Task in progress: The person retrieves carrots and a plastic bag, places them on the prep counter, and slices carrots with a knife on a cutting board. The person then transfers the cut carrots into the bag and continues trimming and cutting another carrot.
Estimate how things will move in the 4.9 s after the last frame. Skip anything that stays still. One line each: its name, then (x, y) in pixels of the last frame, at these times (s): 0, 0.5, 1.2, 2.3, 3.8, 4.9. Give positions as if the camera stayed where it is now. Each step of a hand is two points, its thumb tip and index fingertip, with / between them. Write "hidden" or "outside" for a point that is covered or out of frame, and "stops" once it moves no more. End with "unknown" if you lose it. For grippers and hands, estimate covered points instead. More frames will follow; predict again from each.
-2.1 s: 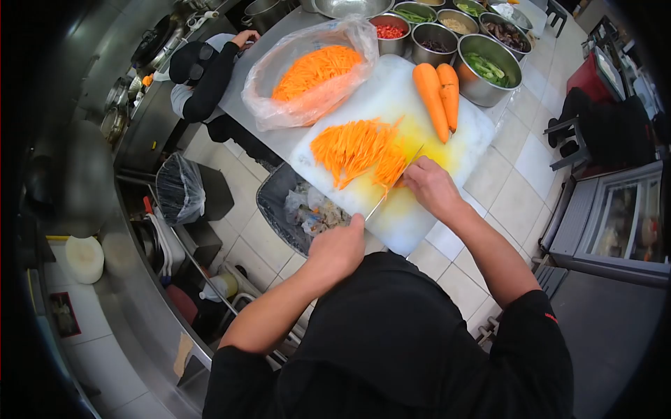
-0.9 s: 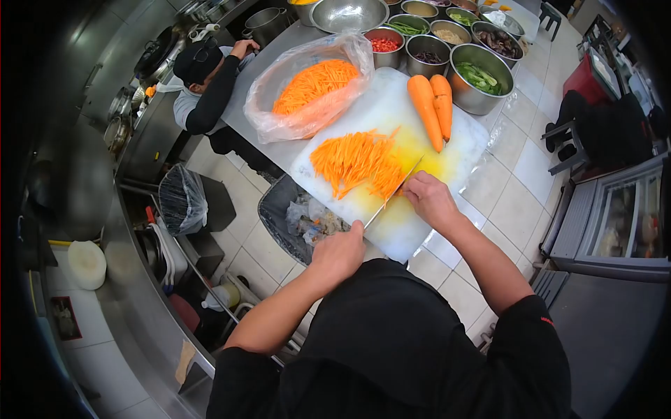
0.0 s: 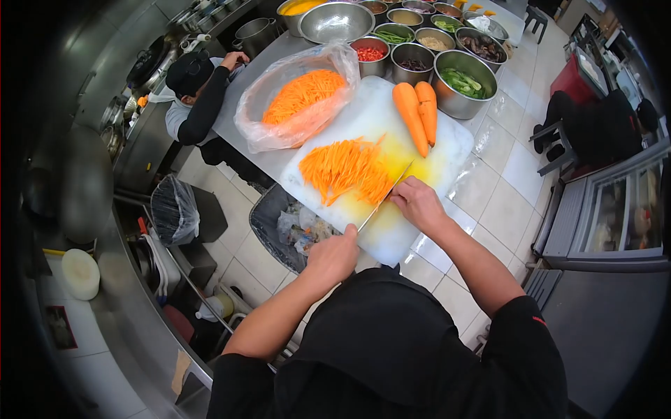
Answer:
yellow-handled chef's knife: (367, 221) (369, 222) (372, 221) (371, 229) (258, 216) (321, 204)
large bunch of julienned carrot: (345, 170) (345, 170) (345, 170) (345, 170) (343, 168) (358, 115)
left hand: (349, 247)/(344, 241) (350, 248)/(346, 242) (353, 244)/(349, 239) (359, 250)/(350, 244) (252, 244)/(246, 230) (321, 218)/(326, 220)
right hand: (396, 199)/(395, 194) (398, 200)/(398, 198) (403, 199)/(404, 198) (406, 201)/(411, 200) (333, 212)/(357, 152) (342, 128)/(343, 108)

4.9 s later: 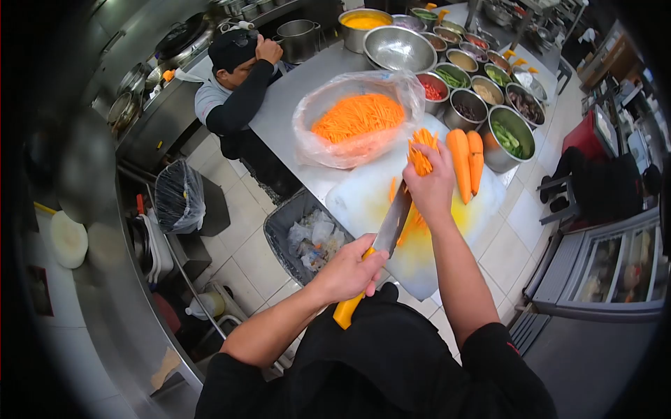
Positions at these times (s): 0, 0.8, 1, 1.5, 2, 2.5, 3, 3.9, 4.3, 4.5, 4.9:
yellow-handled chef's knife: (386, 239) (314, 181) (320, 183) (324, 175) (327, 246) (362, 207) (360, 212) (345, 237) (381, 250) (403, 265) (390, 243)
large bunch of julienned carrot: (421, 155) (347, 124) (354, 120) stops
small bunch of julienned carrot: (410, 218) (410, 218) (410, 218) (410, 218) (410, 218) (406, 206) (419, 222) (419, 222) (406, 229) (409, 218) (417, 191)
left hand: (386, 254)/(386, 254) (315, 183)/(320, 184) (321, 186)/(326, 186) (323, 177)/(327, 177) (311, 276)/(317, 257) (350, 235)/(352, 216) (344, 241)/(349, 220) (336, 251)/(335, 254) (373, 262)/(368, 266) (399, 270)/(390, 274) (385, 257)/(373, 256)
right hand: (410, 166)/(415, 147) (344, 132)/(340, 110) (361, 121)/(357, 99) (331, 131)/(332, 119) (397, 105)/(400, 113) (416, 196)/(414, 188) (464, 191)/(453, 192) (427, 240)/(446, 197) (394, 244)/(423, 203) (420, 224)/(437, 208) (411, 188)/(417, 172)

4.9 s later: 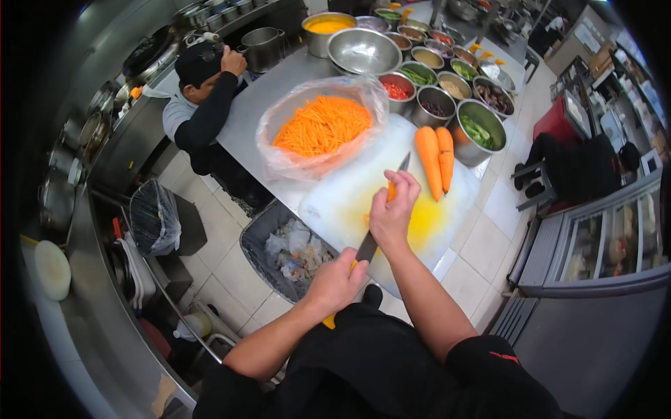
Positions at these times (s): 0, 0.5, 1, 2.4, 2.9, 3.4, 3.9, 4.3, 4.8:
yellow-handled chef's knife: (367, 247) (288, 239) (285, 277) (328, 267) (299, 275) (315, 266) (305, 253) (300, 257) (319, 266)
small bunch of julienned carrot: (390, 193) (327, 112) hidden hidden hidden hidden hidden hidden hidden
left hand: (364, 262)/(352, 262) (283, 254)/(288, 260) (272, 292)/(275, 299) (320, 280)/(319, 288) (291, 290)/(290, 300) (308, 283)/(301, 278) (299, 284)/(298, 263) (298, 289)/(295, 269) (309, 292)/(312, 273)
right hand: (383, 190)/(388, 173) (308, 94)/(311, 90) (332, 128)/(336, 128) (363, 174)/(367, 172) (323, 90)/(320, 97) (363, 68)/(326, 80) (356, 215)/(349, 207) (359, 167)/(351, 163) (314, 251)/(307, 243)

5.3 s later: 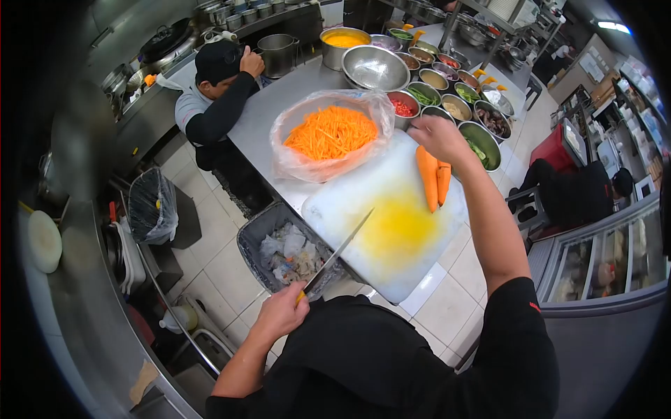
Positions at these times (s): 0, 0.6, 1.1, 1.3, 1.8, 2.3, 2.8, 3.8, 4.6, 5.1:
yellow-handled chef's knife: (319, 278) (320, 261) (326, 275) (327, 274) (321, 265) (335, 268) (318, 280) (274, 299) (275, 308) (311, 280)
short peeled carrot: (443, 162) (386, 225) (379, 231) (379, 231) (389, 210) (384, 230) (387, 231) (394, 232) (386, 232) (394, 237)
round carrot stem end: hidden hidden hidden hidden (342, 209) (342, 209) (342, 209) (321, 229) hidden hidden
left hand: (310, 300)/(304, 283) (313, 280)/(306, 277) (310, 300)/(306, 293) (314, 298)/(309, 291) (317, 278)/(313, 277) (323, 287)/(317, 282) (312, 298)/(306, 301) (275, 319)/(270, 311) (274, 338)/(264, 321) (307, 303)/(299, 287)
right hand: (410, 137)/(417, 131) (385, 227)/(384, 214) (376, 233)/(376, 223) (375, 234)/(377, 224) (384, 216)/(391, 196) (389, 242)/(390, 228) (367, 224)/(369, 207) (326, 225)/(323, 220) (385, 245)/(393, 222) (390, 242)/(398, 221)

